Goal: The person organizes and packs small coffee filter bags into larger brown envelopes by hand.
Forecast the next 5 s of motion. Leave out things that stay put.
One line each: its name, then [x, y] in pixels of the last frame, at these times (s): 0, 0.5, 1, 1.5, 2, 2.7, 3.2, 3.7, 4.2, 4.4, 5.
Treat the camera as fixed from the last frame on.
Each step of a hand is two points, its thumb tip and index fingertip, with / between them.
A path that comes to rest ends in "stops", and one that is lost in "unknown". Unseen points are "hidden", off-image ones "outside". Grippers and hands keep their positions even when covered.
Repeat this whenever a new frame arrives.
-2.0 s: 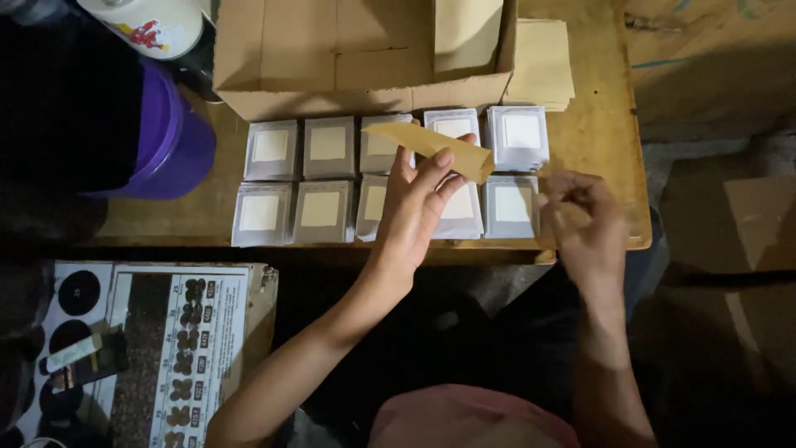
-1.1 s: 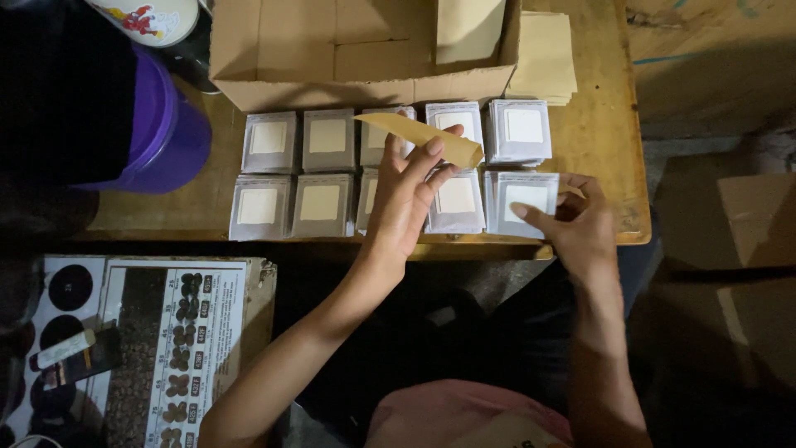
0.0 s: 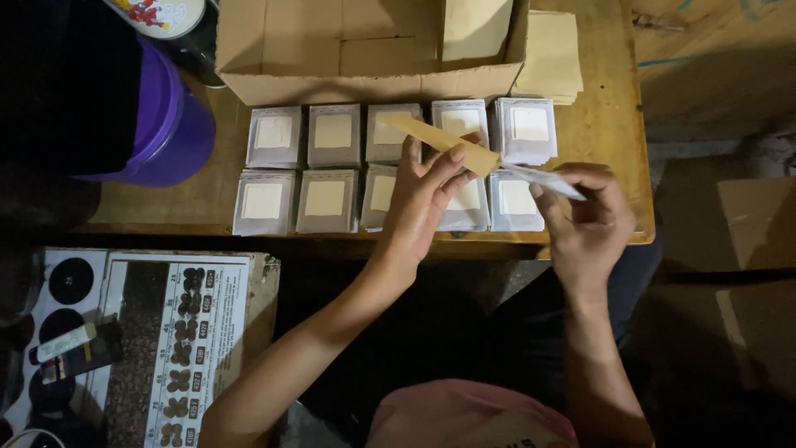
brown paper envelope: [448, 143] [455, 151] [463, 155] [465, 159] [476, 167] [546, 148] [520, 214] [507, 206] [512, 232] [504, 213] [555, 57]
white coffee filter bag: [542, 182] [533, 192] [514, 200] [520, 192] hidden hidden hidden hidden hidden hidden hidden
left hand: [460, 149]/[432, 119] [478, 155]/[433, 124] [474, 157]/[442, 136] [475, 162]/[440, 141] [492, 172]/[461, 149] [486, 182]/[488, 179] [507, 192]/[506, 189] [475, 164]/[486, 164] [510, 189]/[512, 190] [491, 173]/[495, 175] [503, 21]/[497, 11]
right hand: [532, 182]/[560, 178] [520, 189]/[523, 175] [499, 200]/[517, 187] [517, 197]/[553, 189] [490, 216]/[543, 169] [588, 144]/[687, 102] [532, 184]/[581, 119] [580, 160]/[584, 152] [514, 194]/[527, 193] [533, 173]/[542, 178] outside/[605, 1]

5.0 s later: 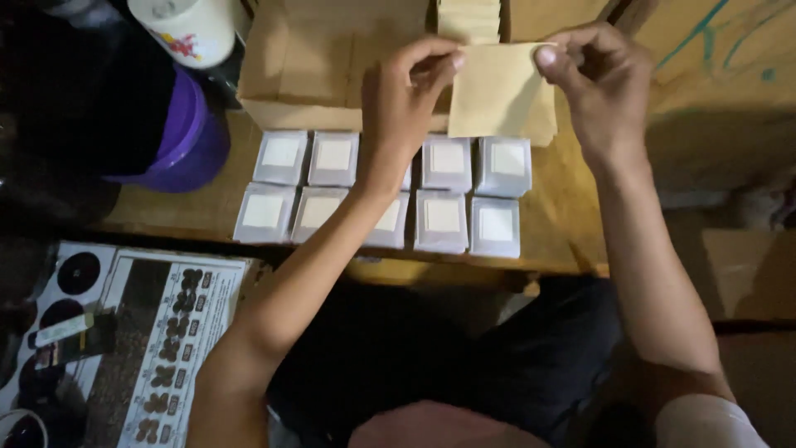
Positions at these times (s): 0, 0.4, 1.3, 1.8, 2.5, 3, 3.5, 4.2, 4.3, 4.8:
brown paper envelope: [498, 91] [465, 44] [466, 68] stops
brown paper envelope: [541, 122] [541, 122] [541, 122] [541, 122] [536, 100] [573, 75] [462, 123] [452, 134] [449, 140] [451, 146]
left hand: [463, 64]/[462, 57] [440, 14]/outside [426, 66]/[436, 42] [423, 62]/[429, 35] [415, 149]/[424, 133] [438, 175]/[440, 157] [447, 169]/[448, 179] [424, 166]/[427, 179] [427, 165]/[429, 180] [429, 168]/[427, 188]
right hand: [537, 50]/[546, 54] [504, 12]/[509, 11] [488, 64]/[499, 27] [524, 91]/[538, 82] [551, 114]/[572, 112] [552, 121]/[564, 113] [515, 164]/[526, 144] [507, 178]/[538, 137] [506, 183]/[537, 146] [501, 185]/[523, 166]

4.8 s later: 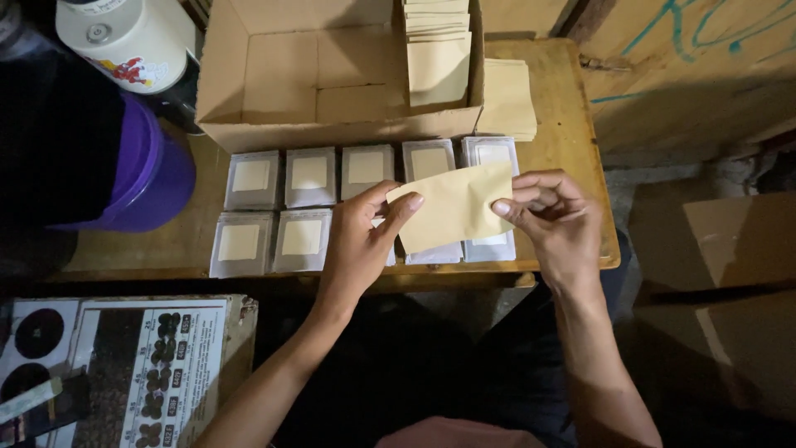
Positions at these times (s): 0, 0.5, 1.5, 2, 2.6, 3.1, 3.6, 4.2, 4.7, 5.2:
brown paper envelope: [453, 207] [440, 203] [446, 211] [465, 194] [398, 193] [368, 182] [372, 180] [358, 184] [362, 188] [374, 194]
white coffee filter bag: [490, 245] [490, 245] [490, 245] [490, 245] [490, 245] [490, 245] [483, 230] [505, 234] [503, 218] [476, 222]
left hand: [417, 197]/[417, 217] [407, 196]/[416, 202] [405, 193]/[418, 199] [415, 214]/[419, 195] [436, 232]/[392, 158] [386, 197]/[373, 156] [378, 190]/[368, 155] [372, 187]/[360, 154] [374, 189]/[364, 155] [387, 198]/[375, 168]
right hand: [495, 202]/[516, 180] [481, 210]/[483, 215] [518, 207]/[514, 213] [522, 205]/[502, 184] [437, 266]/[430, 224] [479, 227]/[474, 220] [485, 238]/[511, 213] [486, 246]/[507, 234] [499, 231]/[513, 207] [464, 228]/[485, 223]

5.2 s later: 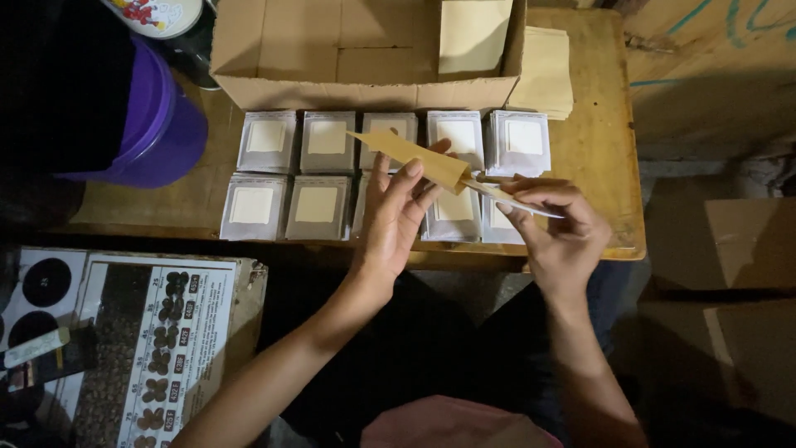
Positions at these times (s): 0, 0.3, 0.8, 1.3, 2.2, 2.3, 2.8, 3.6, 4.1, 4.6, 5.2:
brown paper envelope: [414, 158] [419, 160] [422, 161] [434, 169] [478, 177] [471, 177] [506, 204] [477, 178] [505, 66] [482, 41] [476, 45]
white coffee filter bag: [512, 199] [502, 201] [486, 201] hidden hidden hidden hidden hidden hidden hidden hidden
left hand: [417, 167]/[401, 135] [429, 174]/[399, 136] [429, 175]/[410, 140] [437, 177]/[424, 148] [442, 168]/[438, 150] [446, 173]/[446, 165] [482, 245]/[481, 218] [445, 173]/[447, 182] [465, 63]/[464, 47] [442, 45]/[457, 35] [436, 52]/[453, 41]
right hand: [497, 205]/[521, 201] [489, 201]/[500, 200] [487, 205]/[497, 194] [460, 215]/[510, 168] [516, 182]/[530, 137] [504, 180]/[511, 132] [519, 155]/[544, 77] [509, 143]/[512, 161] [563, 35]/[571, 46] [523, 19]/[529, 19] [509, 39]/[519, 29]

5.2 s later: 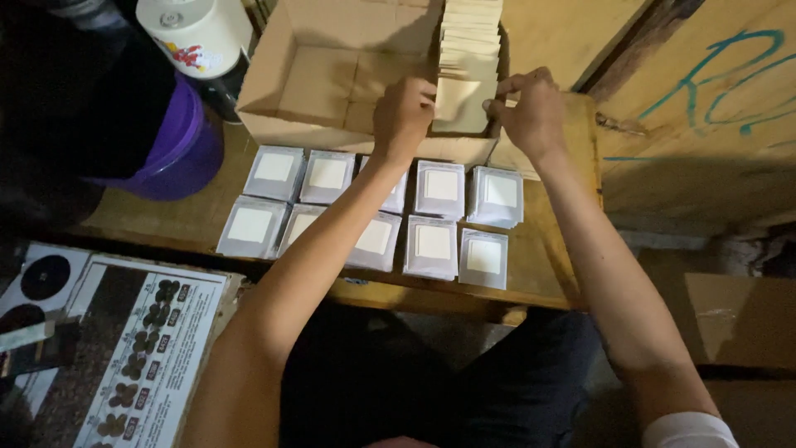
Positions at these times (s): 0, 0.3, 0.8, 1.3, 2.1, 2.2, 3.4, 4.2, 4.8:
brown paper envelope: [510, 157] [510, 157] [510, 157] [535, 130] [611, 88] [598, 95] [421, 219] [411, 224] [419, 224]
left hand: [426, 106]/[441, 99] [425, 104]/[437, 90] [434, 110]/[439, 88] [438, 84]/[440, 53] [390, 168]/[402, 148] [388, 177]/[402, 156] [390, 212]/[381, 237] [393, 218]/[397, 214] [399, 221]/[402, 209]
right hand: [488, 103]/[497, 96] [486, 104]/[501, 86] [557, 99]/[577, 81] [539, 131]/[564, 127] [592, 116]/[601, 115] [576, 127]/[590, 119] [463, 223]/[489, 198] [448, 219]/[479, 211] [451, 219]/[483, 210]

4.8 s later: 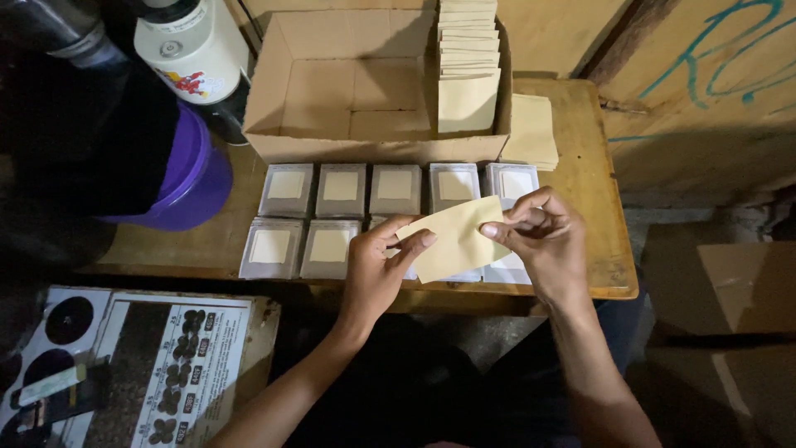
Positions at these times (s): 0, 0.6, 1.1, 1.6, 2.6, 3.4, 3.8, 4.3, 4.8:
brown paper envelope: [454, 239] [452, 239] [446, 234] [453, 237] [432, 233] [383, 215] stops
white coffee filter bag: [506, 265] [506, 265] [506, 265] [506, 265] [506, 265] [506, 265] [506, 265] [510, 255] [532, 243]
left hand: [430, 236]/[431, 223] [431, 237]/[431, 225] [420, 227]/[425, 215] [426, 236]/[428, 225] [372, 212]/[396, 175] [390, 218]/[344, 178] [381, 212]/[339, 179] [375, 210]/[341, 179] [374, 212]/[347, 186]
right hand: [480, 227]/[512, 215] [480, 229]/[501, 210] [480, 231]/[478, 238] [492, 245]/[471, 229] [448, 285]/[439, 248] [478, 258]/[477, 233] [502, 248]/[547, 237] [500, 272]/[543, 235] [524, 249]/[543, 237]

